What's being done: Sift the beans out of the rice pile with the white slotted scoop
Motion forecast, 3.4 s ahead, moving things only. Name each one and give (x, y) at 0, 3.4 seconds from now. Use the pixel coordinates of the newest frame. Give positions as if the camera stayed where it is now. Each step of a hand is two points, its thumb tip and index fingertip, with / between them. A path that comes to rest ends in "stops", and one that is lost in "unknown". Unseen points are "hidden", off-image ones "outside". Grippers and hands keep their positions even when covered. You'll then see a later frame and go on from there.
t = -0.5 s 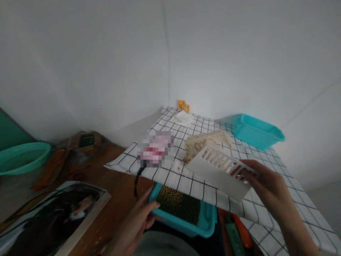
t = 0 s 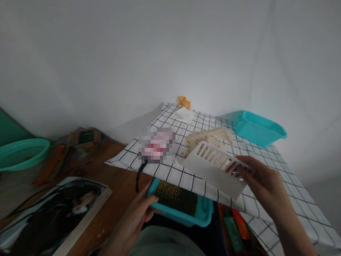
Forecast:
white slotted scoop: (218, 168) (193, 133)
right hand: (236, 167)/(230, 162) (199, 123)/(196, 119)

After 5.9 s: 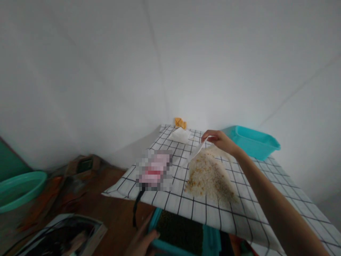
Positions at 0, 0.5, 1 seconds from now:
white slotted scoop: (198, 149) (203, 141) (200, 160)
right hand: (202, 141)/(200, 139) (211, 136)/(211, 131) (209, 146)/(206, 149)

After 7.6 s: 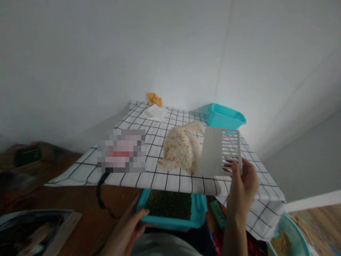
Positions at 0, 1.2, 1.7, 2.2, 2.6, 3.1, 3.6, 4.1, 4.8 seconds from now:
white slotted scoop: (221, 152) (231, 187) (231, 187) (231, 187) (231, 185) (232, 186) (231, 188) (230, 187) (222, 182)
left hand: (147, 212)/(143, 208) (148, 208)/(148, 192) (147, 208)/(145, 202) (149, 209)/(148, 197) (147, 211)/(146, 198) (147, 210)/(148, 196) (147, 210)/(147, 197) (147, 211)/(147, 196) (146, 210)/(144, 198)
right hand: (234, 162)/(235, 158) (251, 181)/(249, 176) (252, 182)/(251, 176) (251, 182)/(251, 176) (250, 178)/(249, 173) (251, 178)/(251, 172) (252, 180)/(249, 174) (251, 180)/(249, 173) (242, 178)/(241, 170)

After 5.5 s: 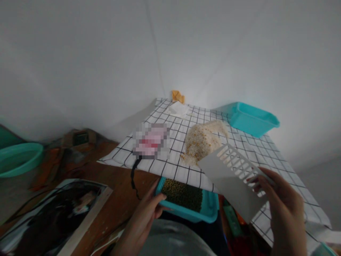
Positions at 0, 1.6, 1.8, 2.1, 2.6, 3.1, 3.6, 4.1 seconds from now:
white slotted scoop: (235, 181) (230, 185) (225, 182) (210, 177) (222, 174) (218, 170) (214, 169) (214, 170)
left hand: (166, 195)/(167, 181) (166, 195)/(165, 186) (166, 195)/(164, 186) (166, 195)/(165, 183) (165, 194)/(164, 182) (162, 193)/(161, 182) (159, 193)/(160, 176) (159, 193)/(158, 176)
right hand: (257, 177)/(257, 170) (253, 179)/(251, 172) (247, 175)/(244, 168) (231, 170)/(227, 164) (241, 168)/(239, 164) (236, 165)/(234, 159) (232, 164)/(230, 159) (231, 165)/(229, 159)

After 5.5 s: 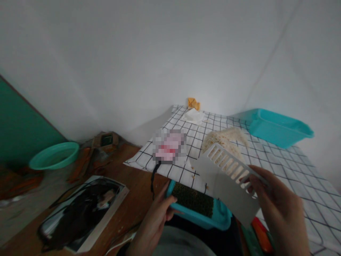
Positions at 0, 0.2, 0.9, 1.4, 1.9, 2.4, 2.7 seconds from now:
white slotted scoop: (229, 183) (227, 182) (241, 184) (267, 162) (247, 149) (242, 155) (251, 155)
right hand: (250, 179)/(246, 171) (250, 181)/(246, 172) (272, 188)/(266, 177) (292, 166)/(289, 158) (269, 149)/(262, 142) (266, 157)/(256, 150) (279, 159)/(270, 151)

